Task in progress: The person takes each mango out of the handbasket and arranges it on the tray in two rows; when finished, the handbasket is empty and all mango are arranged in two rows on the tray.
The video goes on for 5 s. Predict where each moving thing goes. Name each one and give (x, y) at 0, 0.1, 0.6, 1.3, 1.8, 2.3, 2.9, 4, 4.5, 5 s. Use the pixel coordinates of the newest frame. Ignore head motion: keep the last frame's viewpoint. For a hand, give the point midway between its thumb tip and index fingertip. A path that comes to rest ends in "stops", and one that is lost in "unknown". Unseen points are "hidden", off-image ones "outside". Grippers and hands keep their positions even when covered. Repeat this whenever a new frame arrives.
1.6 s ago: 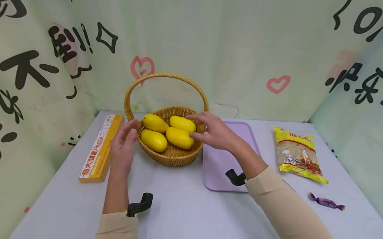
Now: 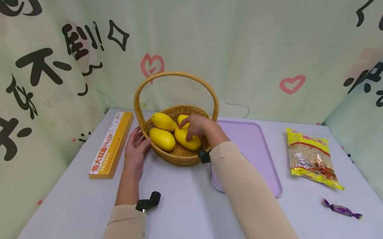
yellow mango: (187, 138) (187, 138) (187, 138) (189, 132) (202, 134) (234, 132) (235, 132) (224, 133) stops
right hand: (188, 134) (188, 134) (188, 133) (191, 128) (205, 129) (235, 127) (236, 127) (227, 126) (229, 124) (228, 120)

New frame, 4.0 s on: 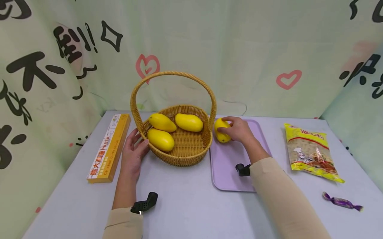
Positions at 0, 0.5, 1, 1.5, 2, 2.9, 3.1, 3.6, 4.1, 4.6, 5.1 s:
yellow mango: (189, 122) (189, 122) (189, 122) (189, 122) (189, 122) (188, 122) (188, 121) (188, 121) (187, 125) (185, 119) (181, 116)
right hand: (225, 124) (227, 122) (226, 118) (218, 125) (196, 127) (186, 119) (188, 119) (187, 120) (188, 122) (187, 115) (183, 113)

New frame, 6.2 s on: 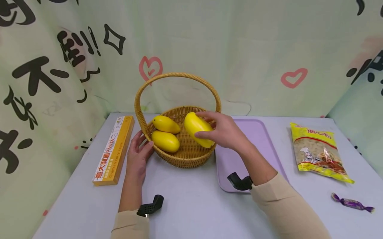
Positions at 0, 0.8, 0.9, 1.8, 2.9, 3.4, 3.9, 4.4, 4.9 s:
yellow mango: (199, 130) (223, 145) (227, 144) (254, 127) (252, 130) stops
right hand: (201, 125) (224, 140) (229, 139) (255, 121) (252, 124) (250, 123) (252, 121) (254, 122) (241, 123)

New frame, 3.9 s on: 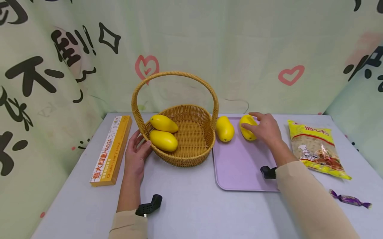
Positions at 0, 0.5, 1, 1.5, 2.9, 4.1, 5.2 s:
right hand: (250, 120) (252, 120) (239, 121) (217, 120) (181, 114) (165, 120) (166, 124)

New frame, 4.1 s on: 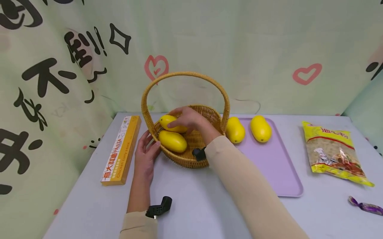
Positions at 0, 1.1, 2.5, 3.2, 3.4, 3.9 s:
right hand: (174, 120) (175, 124) (175, 126) (177, 126) (178, 123) (183, 120)

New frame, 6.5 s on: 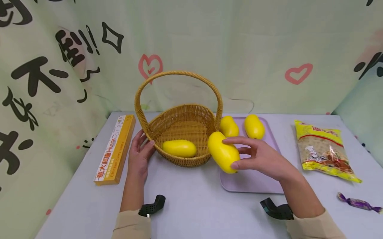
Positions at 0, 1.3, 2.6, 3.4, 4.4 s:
yellow mango: (224, 152) (237, 159) (233, 163) stops
right hand: (231, 152) (239, 156) (235, 159) (236, 149) (206, 127)

